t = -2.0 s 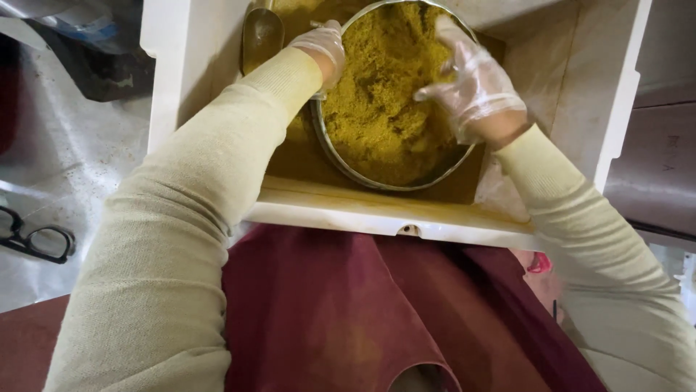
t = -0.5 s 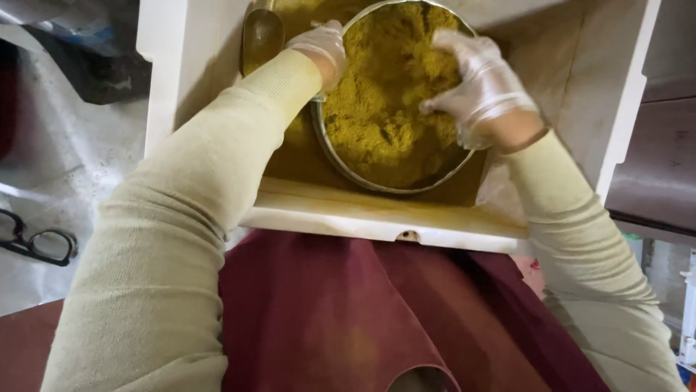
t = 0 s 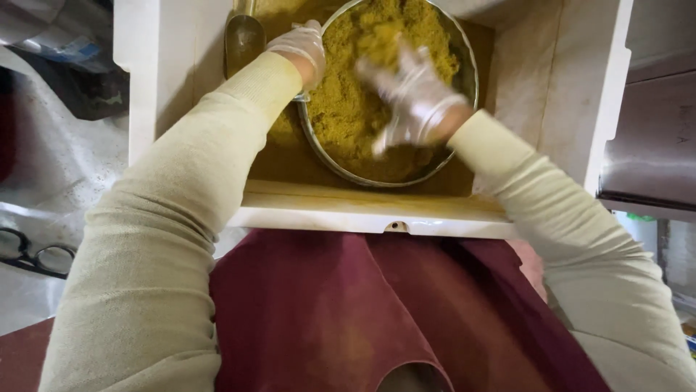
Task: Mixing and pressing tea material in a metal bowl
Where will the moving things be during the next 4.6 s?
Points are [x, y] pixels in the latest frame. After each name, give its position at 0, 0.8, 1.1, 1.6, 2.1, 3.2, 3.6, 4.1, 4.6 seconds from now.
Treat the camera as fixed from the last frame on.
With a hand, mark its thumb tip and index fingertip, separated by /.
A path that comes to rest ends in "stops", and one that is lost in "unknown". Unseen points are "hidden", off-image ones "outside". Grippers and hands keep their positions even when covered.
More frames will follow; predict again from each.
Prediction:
yellow-green tea powder: [375, 93] [373, 94] [372, 94] [373, 99] [369, 101] [369, 103] [369, 105] [374, 109] [375, 108]
left hand: [298, 71]/[312, 46] [302, 77]/[309, 45] [307, 73]/[311, 44] [310, 74]/[313, 44] [309, 75]/[312, 46] [309, 96]/[309, 49] [309, 84]/[301, 59] [321, 64]/[309, 56] [317, 68]/[305, 58]
right hand: [363, 109]/[388, 49] [429, 82]/[419, 42] [376, 24]/outside [360, 18]/[372, 3] [379, 74]/[374, 83] [343, 88]/[348, 81] [337, 34]/[379, 37] [349, 64]/[346, 62] [310, 69]/[344, 46]

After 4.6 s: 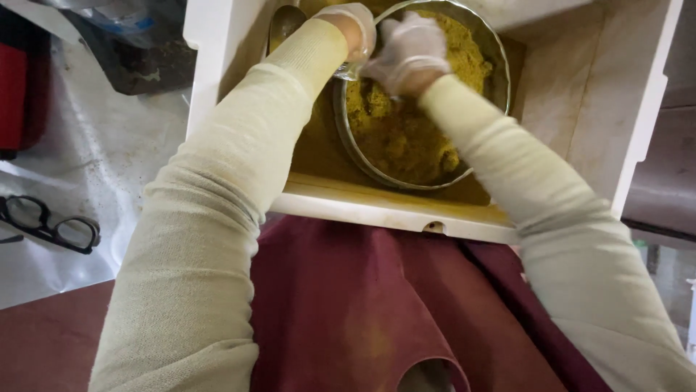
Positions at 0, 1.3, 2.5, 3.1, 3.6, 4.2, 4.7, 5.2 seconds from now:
yellow-green tea powder: [411, 109] [407, 101] [410, 91] [410, 90] [423, 75] [411, 92] [416, 78] [414, 94]
right hand: [351, 64]/[386, 45] [433, 56]/[436, 38] [470, 83]/[432, 57] [443, 77]/[443, 36] [388, 175]/[352, 126] [416, 100]/[402, 87] [412, 150]/[377, 100] [464, 78]/[439, 56]

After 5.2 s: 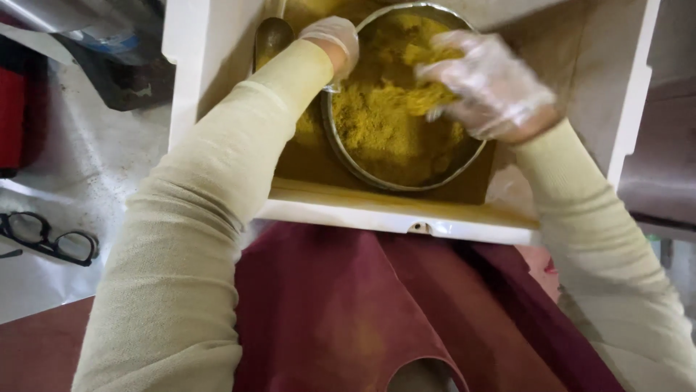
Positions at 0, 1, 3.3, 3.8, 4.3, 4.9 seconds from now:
round metal bowl: [408, 96] [407, 93] hidden hidden [424, 95] [427, 95]
yellow-green tea powder: [397, 102] [399, 97] [438, 75] [411, 71] [433, 95] [425, 100]
left hand: [335, 57]/[329, 50] [339, 51]/[329, 48] [450, 127]/[463, 104] [419, 151]/[434, 150] [398, 149]/[438, 43] [396, 79]/[425, 57]
right hand: [445, 85]/[418, 64] [455, 39]/[449, 34] unknown

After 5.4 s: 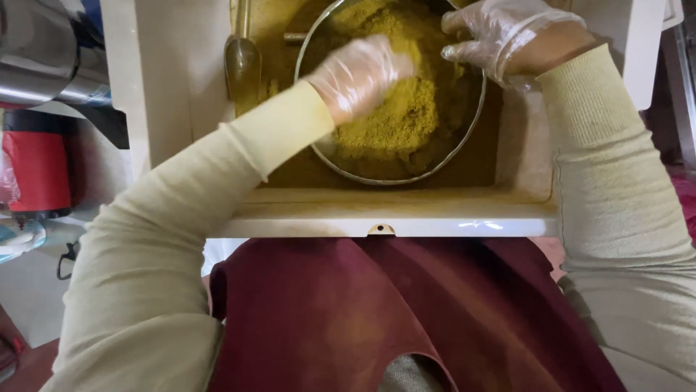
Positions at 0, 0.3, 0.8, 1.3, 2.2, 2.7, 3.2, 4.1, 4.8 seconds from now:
yellow-green tea powder: [389, 98] [392, 105] [376, 74] [397, 108] [393, 98] [393, 99] [384, 92] [364, 117] [375, 94]
left hand: [416, 66]/[403, 74] [398, 96]/[421, 46] [424, 163]/[455, 114] [428, 103]/[438, 64] [422, 58]/[406, 18] [411, 25]/[430, 4] [381, 16]/[387, 16] [350, 56]/[335, 46] [322, 54]/[324, 56]
right hand: [444, 56]/[443, 25] [438, 49]/[434, 36] [443, 21]/[456, 38] [450, 30]/[449, 14] [444, 20]/[450, 7] [449, 30]/[453, 28] [429, 57]/outside [387, 107]/[338, 43] [384, 59]/[375, 45]

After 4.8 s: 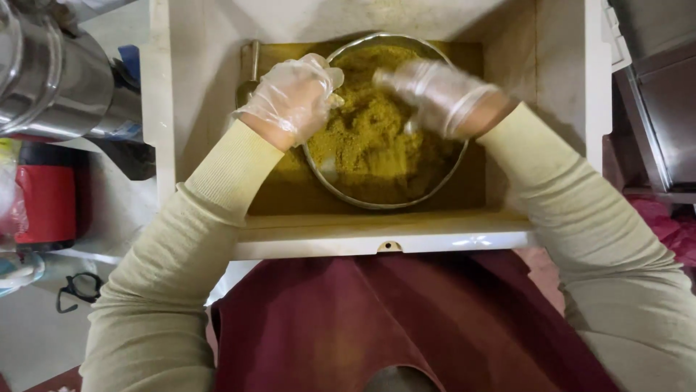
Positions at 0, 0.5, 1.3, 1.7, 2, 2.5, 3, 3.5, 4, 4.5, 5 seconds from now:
yellow-green tea powder: [376, 126] [383, 136] [387, 124] [380, 135] [383, 131] [379, 138] [368, 134] [374, 146] [370, 141] [378, 128] [377, 135]
left hand: [328, 92]/[330, 94] [367, 138]/[360, 58] [384, 138]/[380, 155] [373, 127]/[364, 62] [350, 169]/[373, 100] [376, 134]/[354, 104] [350, 153]/[329, 100] [380, 133]/[384, 84] [347, 137]/[326, 105] [338, 177]/[346, 154] [379, 157]/[351, 84]
right hand: [384, 97]/[375, 86] [389, 124]/[351, 103] [427, 81]/[419, 53] [422, 87]/[412, 64] [424, 90]/[414, 66] [422, 92]/[411, 71] [375, 170]/[337, 115] [411, 91]/[401, 64] [382, 130]/[353, 125] [419, 165]/[419, 133] [422, 123]/[427, 110]

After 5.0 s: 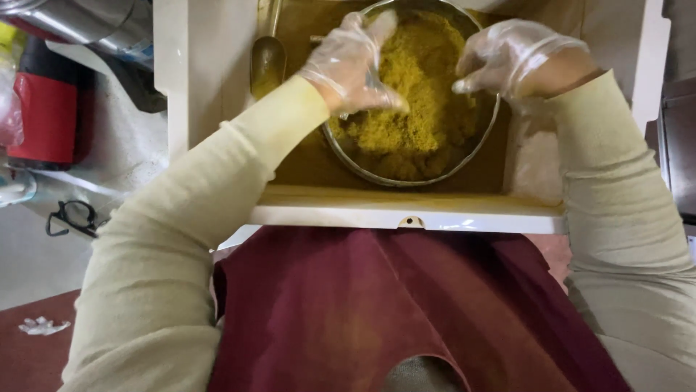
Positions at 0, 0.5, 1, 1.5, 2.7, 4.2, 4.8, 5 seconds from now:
left hand: [406, 120]/[390, 34] [449, 54]/[435, 40] [401, 108]/[416, 14] [424, 47]/[425, 40] [409, 112]/[432, 59] [351, 140]/[346, 133] [402, 126]/[425, 36] [364, 79]/[439, 100]
right hand: [457, 91]/[463, 79] [469, 60]/[470, 46] [469, 60]/[472, 48] [473, 56]/[475, 42] [467, 70]/[469, 55] [465, 75]/[469, 60] [465, 74]/[465, 61] [464, 78]/[464, 64]

